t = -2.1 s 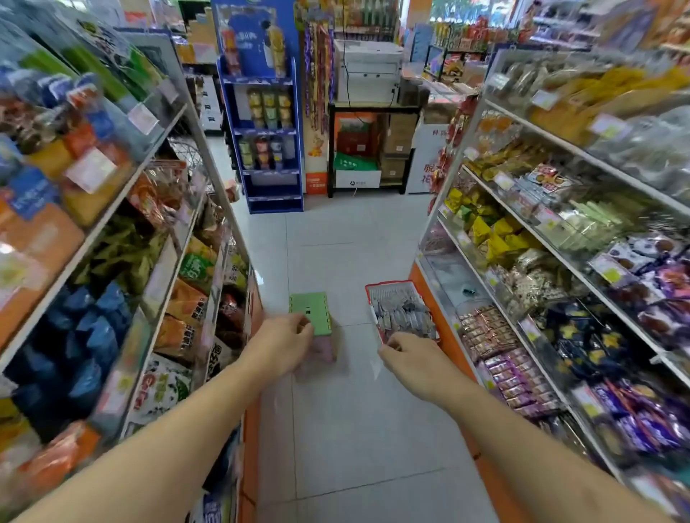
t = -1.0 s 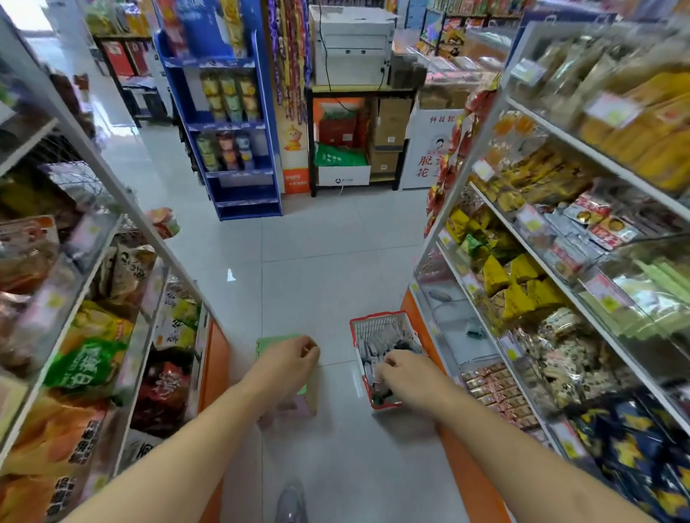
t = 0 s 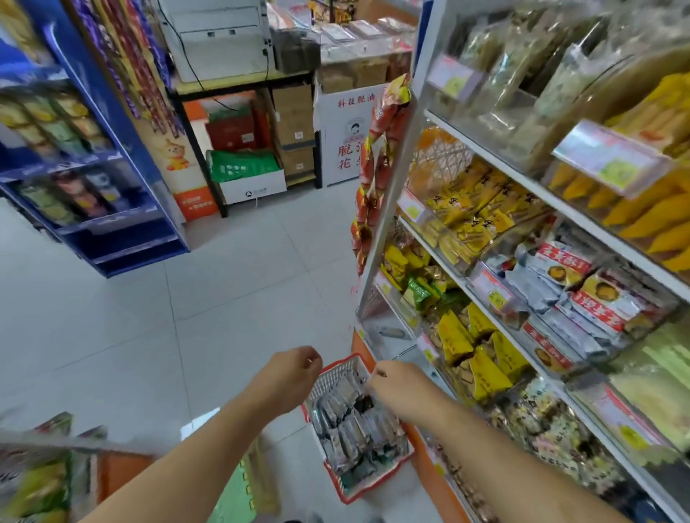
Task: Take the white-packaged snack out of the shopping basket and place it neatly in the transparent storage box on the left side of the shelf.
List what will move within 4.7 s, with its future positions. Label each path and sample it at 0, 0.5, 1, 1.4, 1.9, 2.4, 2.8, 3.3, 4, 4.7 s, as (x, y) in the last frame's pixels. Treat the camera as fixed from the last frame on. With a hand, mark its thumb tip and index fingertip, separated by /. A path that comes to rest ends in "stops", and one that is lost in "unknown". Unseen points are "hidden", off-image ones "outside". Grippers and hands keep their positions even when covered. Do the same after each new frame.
white-packaged snack bar: hidden hidden hidden hidden hidden hidden hidden hidden (353, 376) (358, 350)
left hand: (318, 359)/(320, 366) (359, 282)/(355, 292) (362, 292)/(359, 302) (350, 315)/(349, 323) (345, 370)/(349, 373) (353, 384)/(357, 384) (327, 380)/(332, 379) (330, 370)/(337, 360) (348, 366)/(345, 370) (357, 351)/(361, 350)
right hand: (375, 378)/(385, 389) (388, 306)/(394, 317) (385, 324)/(384, 335) (360, 358)/(352, 366) (346, 399)/(343, 402) (357, 396)/(361, 397) (336, 417)/(334, 418) (343, 398)/(352, 380) (356, 382)/(351, 369) (353, 356)/(357, 349)

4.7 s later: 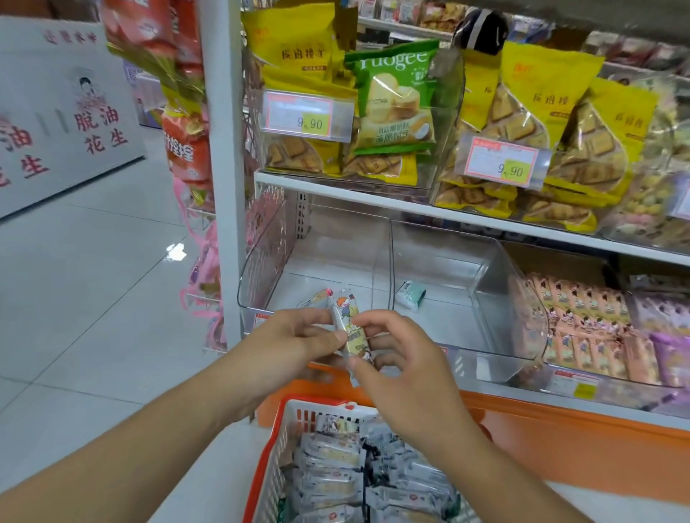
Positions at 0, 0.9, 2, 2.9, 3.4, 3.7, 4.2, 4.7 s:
white-packaged snack bar: (349, 329) (290, 255) (284, 267) stops
white-packaged snack bar: (318, 299) (318, 299) (316, 287) (297, 269) stops
white-packaged snack bar: hidden hidden hidden hidden hidden hidden (337, 429) (350, 382)
left hand: (348, 334)/(356, 321) (271, 312)/(285, 307) (275, 310)/(289, 308) (270, 313)/(287, 305) (275, 317)/(298, 300) (300, 398)/(292, 398) (256, 491)/(256, 470) (341, 365)/(350, 376)
right hand: (349, 356)/(351, 325) (284, 262)/(283, 263) (308, 298)/(313, 273) (293, 266)/(303, 259) (317, 268)/(314, 263) (333, 390)/(324, 388) (348, 469)/(339, 447) (374, 380)/(347, 363)

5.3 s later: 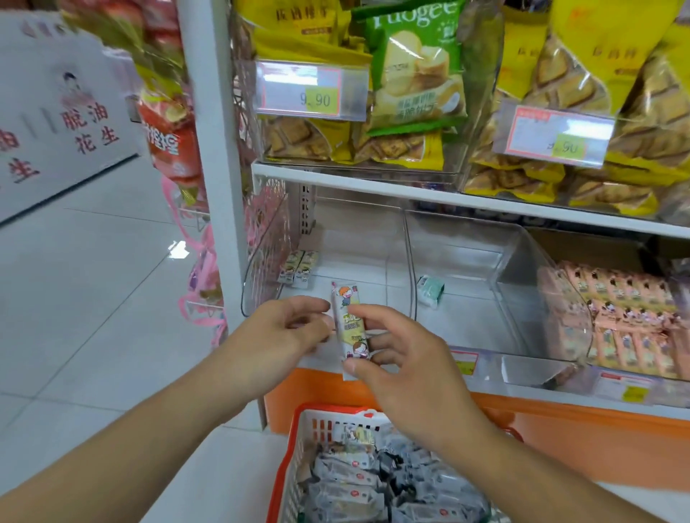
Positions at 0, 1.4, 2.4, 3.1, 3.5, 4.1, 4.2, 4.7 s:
white-packaged snack bar: (350, 324) (319, 270) stops
white-packaged snack bar: hidden hidden (402, 444) (411, 359) (358, 298) (335, 271) stops
left hand: (326, 319)/(332, 307) (323, 322)/(324, 349) (316, 452)/(303, 449) (417, 365)/(411, 375) (327, 276)/(335, 289) (300, 297)/(287, 322) (302, 300)/(292, 322) (313, 314)/(325, 308)
right hand: (344, 361)/(345, 306) (323, 307)/(323, 283) (421, 456)/(403, 432) (418, 395)/(416, 327) (348, 332)/(357, 275) (329, 289)/(338, 263) (331, 290)/(337, 263) (326, 290)/(333, 269)

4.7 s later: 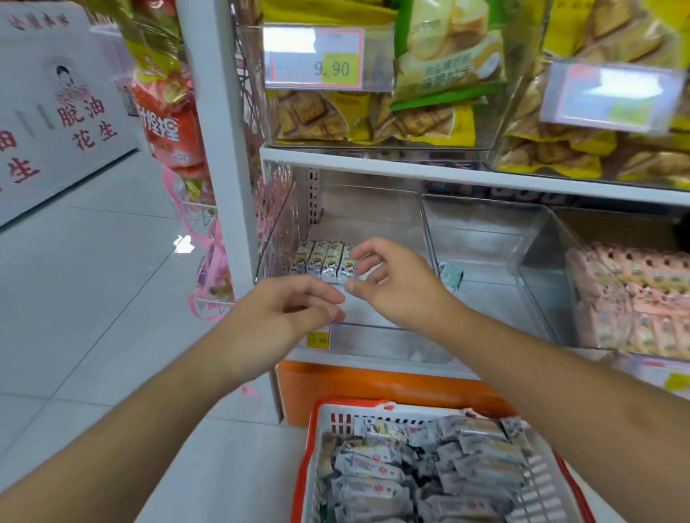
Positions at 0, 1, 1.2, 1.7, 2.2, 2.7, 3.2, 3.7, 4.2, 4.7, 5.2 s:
white-packaged snack bar: (517, 434) (520, 429) (535, 427) (485, 408) (407, 328) (409, 385) (401, 327) (365, 259) (363, 256) (362, 262) (362, 262)
left hand: (334, 311)/(346, 303) (314, 472)/(309, 472) (371, 443)/(354, 437) (500, 436)/(472, 384) (408, 342)/(403, 333) (420, 371)/(408, 388) (389, 314)/(400, 327) (323, 290)/(303, 329) (329, 294)/(310, 326) (368, 346)/(354, 365) (344, 495)/(327, 437)
right hand: (344, 283)/(350, 261) (518, 429)/(525, 422) (549, 427)/(534, 413) (484, 361)/(472, 365) (414, 368)/(417, 311) (434, 372)/(389, 346) (387, 376)/(397, 288) (355, 278)/(369, 260) (342, 264)/(361, 248) (392, 338)/(384, 330) (505, 494)/(506, 434)

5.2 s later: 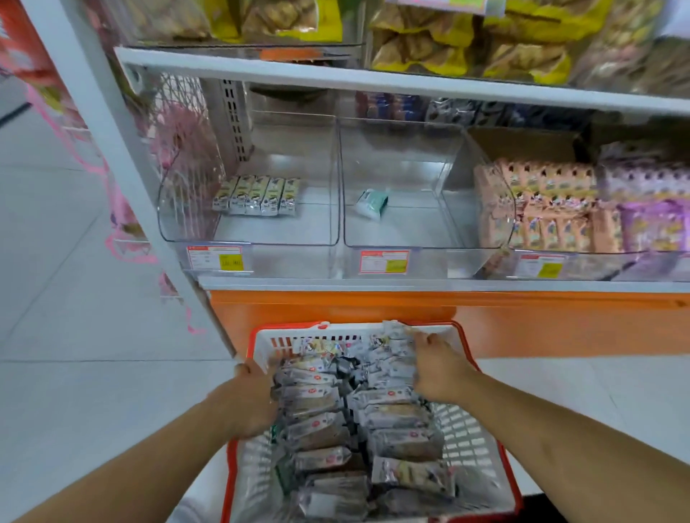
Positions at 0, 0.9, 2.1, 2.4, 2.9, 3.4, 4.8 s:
white-packaged snack bar: (399, 341) (392, 362) (301, 229) (290, 181) (303, 186) (301, 184) (304, 196)
left hand: (274, 395)/(260, 354) (286, 391)/(282, 368) (289, 209)/(307, 229) (223, 207)/(224, 239) (228, 220)/(201, 255) (232, 224)/(211, 256) (322, 345)/(325, 308)
right hand: (418, 380)/(424, 336) (392, 387)/(405, 355) (288, 251)/(281, 207) (279, 201)/(284, 175) (279, 183)/(307, 183) (272, 183)/(300, 178) (374, 340)/(367, 337)

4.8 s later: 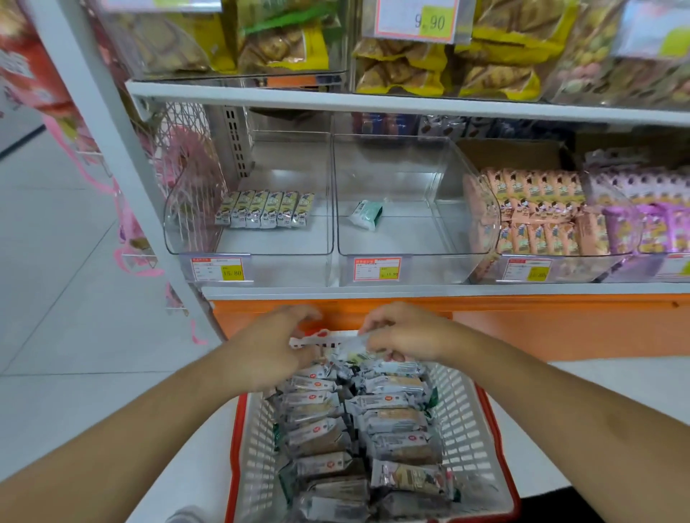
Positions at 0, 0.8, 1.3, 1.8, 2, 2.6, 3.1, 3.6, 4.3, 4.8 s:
white-packaged snack bar: (351, 345) (321, 270) (303, 197) (315, 210) stops
white-packaged snack bar: hidden hidden hidden hidden hidden hidden hidden (376, 387) (353, 366) (306, 291)
left hand: (318, 349)/(322, 314) (327, 303)/(330, 240) (311, 214)/(304, 185) (315, 226)/(315, 204) (310, 223)/(313, 202) (287, 206)/(291, 201) (249, 407)/(242, 400) (238, 417)/(240, 418) (366, 386)/(358, 363) (323, 283)/(306, 305)
right hand: (368, 344)/(362, 341) (334, 237)/(324, 244) (360, 244)/(357, 233) (364, 230)/(352, 233) (364, 234)/(353, 237) (354, 263)/(355, 243) (398, 404)/(388, 376) (407, 424)/(393, 393) (342, 315)/(354, 328) (312, 324)/(295, 254)

